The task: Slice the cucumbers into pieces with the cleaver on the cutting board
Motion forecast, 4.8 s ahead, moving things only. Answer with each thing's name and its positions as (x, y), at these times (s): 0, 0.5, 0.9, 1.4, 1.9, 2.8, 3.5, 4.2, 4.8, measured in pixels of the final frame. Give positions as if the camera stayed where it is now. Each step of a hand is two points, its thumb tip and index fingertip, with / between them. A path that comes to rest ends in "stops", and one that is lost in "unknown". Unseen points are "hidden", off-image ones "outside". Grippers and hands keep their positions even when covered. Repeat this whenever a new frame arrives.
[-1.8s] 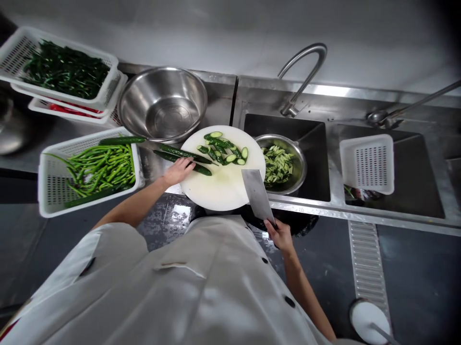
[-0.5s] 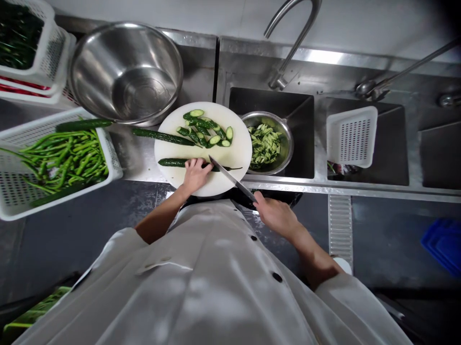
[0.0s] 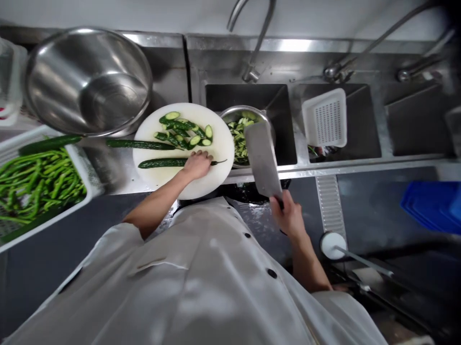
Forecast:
steel cleaver: (264, 163) (240, 173) (223, 180) (205, 181) (195, 180) (178, 180) (188, 177) (196, 169) (208, 175)
long green cucumber: (175, 163) (174, 164) (173, 173) (171, 174) (169, 176) (159, 178) (172, 177) hidden hidden
long green cucumber: (140, 145) (140, 145) (140, 145) (140, 145) (140, 145) (140, 145) (140, 145) (140, 145) (154, 177)
left hand: (209, 168)/(211, 163) (242, 180)/(244, 175) (185, 176)/(189, 173) (186, 178)/(191, 175) (175, 177)/(180, 176) (156, 181)/(157, 177) (175, 179)/(180, 174) (177, 174)/(178, 169) (169, 174)/(167, 171)

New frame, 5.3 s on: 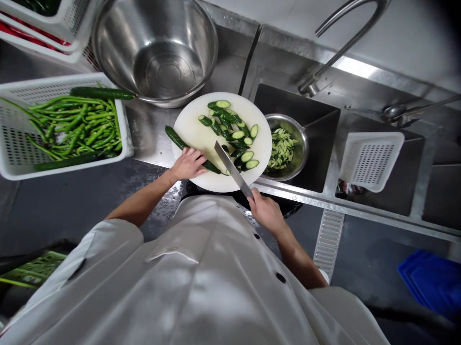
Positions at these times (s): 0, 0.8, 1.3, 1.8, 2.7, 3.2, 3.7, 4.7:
steel cleaver: (233, 171) (252, 158) (317, 211) (336, 227) (213, 164) (218, 157) (217, 163) (206, 158)
long green cucumber: (191, 154) (189, 150) (197, 148) (195, 146) (187, 151) (182, 145) (197, 156) (186, 153)
left hand: (204, 167)/(206, 163) (216, 169)/(217, 159) (230, 173)/(227, 170) (274, 207)/(279, 206) (194, 155)/(199, 155) (187, 152)/(191, 147) (202, 163)/(206, 162) (188, 155)/(192, 155)
right hand: (249, 199)/(250, 193) (256, 196)/(255, 193) (300, 234)/(303, 240) (315, 247)/(314, 253) (229, 190)/(231, 186) (231, 181)/(233, 173) (234, 191)/(235, 186) (219, 185)/(222, 178)

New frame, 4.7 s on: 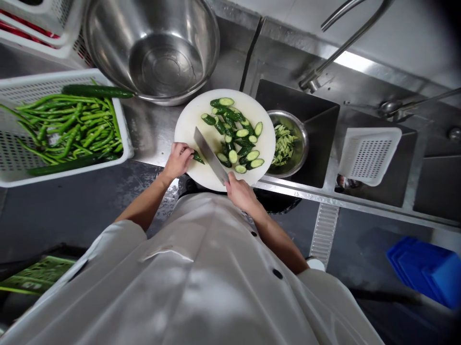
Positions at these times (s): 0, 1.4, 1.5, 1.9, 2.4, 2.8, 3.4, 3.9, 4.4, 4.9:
steel cleaver: (211, 158) (343, 190) (354, 192) (281, 181) (279, 158) (254, 138) (258, 145) (270, 172) (269, 168) (263, 164)
pile of cucumber chunks: (233, 133) (233, 133) (233, 133) (234, 130) (232, 126) (227, 121) (220, 115) stops
left hand: (192, 155)/(196, 154) (276, 197)/(281, 197) (266, 190)/(272, 187) (228, 151)/(223, 131) (240, 165)/(243, 146) (238, 162)/(241, 143) (225, 157)/(229, 147) (236, 163)/(240, 160) (243, 160)/(248, 160) (243, 158)/(247, 158)

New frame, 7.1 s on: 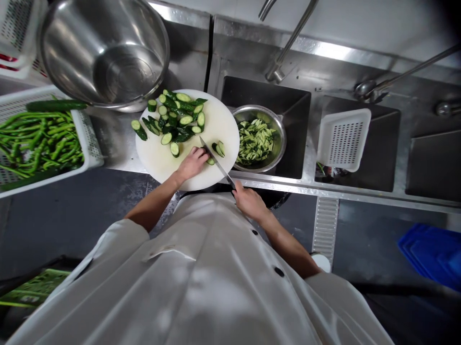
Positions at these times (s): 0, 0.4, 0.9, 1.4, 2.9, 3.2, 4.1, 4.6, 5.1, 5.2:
steel cleaver: (218, 163) (219, 164) (217, 164) (218, 168) (214, 166) (213, 166) (215, 166) (213, 168) (212, 167) (207, 165)
left hand: (203, 160)/(211, 158) (202, 159)/(210, 158) (202, 158)/(207, 159) (183, 152)/(180, 148) (200, 163)/(205, 163) (199, 162)/(205, 163) (198, 158)/(194, 165) (198, 168)/(206, 163) (196, 164)/(203, 163) (196, 163)/(202, 164)
right hand: (238, 195)/(238, 192) (234, 192)/(235, 188) (233, 193)/(233, 188) (236, 199)/(235, 196) (230, 196)/(231, 193) (228, 195)/(229, 191) (229, 194)/(229, 189) (230, 198)/(231, 195) (225, 195)/(226, 191) (225, 196)/(226, 191)

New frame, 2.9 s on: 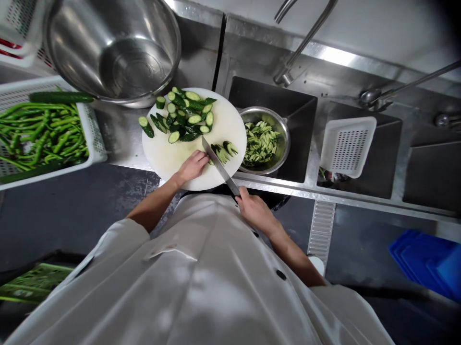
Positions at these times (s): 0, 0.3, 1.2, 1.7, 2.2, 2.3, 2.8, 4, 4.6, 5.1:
steel cleaver: (220, 166) (218, 166) (220, 166) (218, 169) (218, 167) (213, 165) (215, 167) (216, 164) (207, 159) (209, 161)
left hand: (204, 162)/(209, 163) (204, 162)/(209, 163) (203, 158)/(198, 164) (203, 167)/(210, 163) (201, 163)/(207, 163) (201, 163)/(207, 163) (201, 162)/(206, 162) (200, 154)/(194, 149) (198, 157)/(203, 159) (199, 158)/(201, 159)
right hand: (235, 197)/(236, 193) (233, 196)/(233, 192) (234, 195)/(234, 190) (235, 199)/(235, 196) (230, 196)/(231, 192) (230, 196)/(230, 192) (229, 196)/(229, 191) (229, 194)/(229, 188) (227, 192)/(227, 188) (225, 190)/(225, 186)

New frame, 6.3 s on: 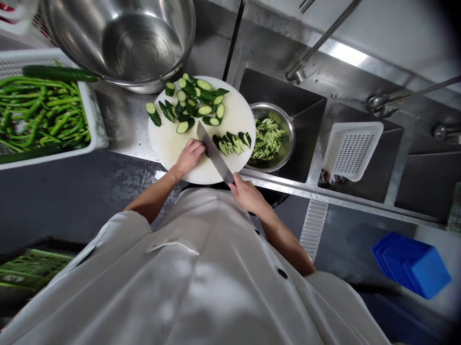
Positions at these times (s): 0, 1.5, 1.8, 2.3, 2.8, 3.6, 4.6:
steel cleaver: (215, 154) (215, 154) (216, 156) (210, 153) (208, 153) (203, 165) (213, 156)
cucumber chunk: (153, 114) (153, 114) (153, 114) (153, 114) (153, 114) (154, 115) (201, 156)
left hand: (203, 150)/(206, 152) (200, 152)/(206, 150) (199, 151)/(205, 151) (198, 151)/(203, 152) (197, 151)/(203, 153) (161, 116)/(152, 107) (200, 160)/(201, 156)

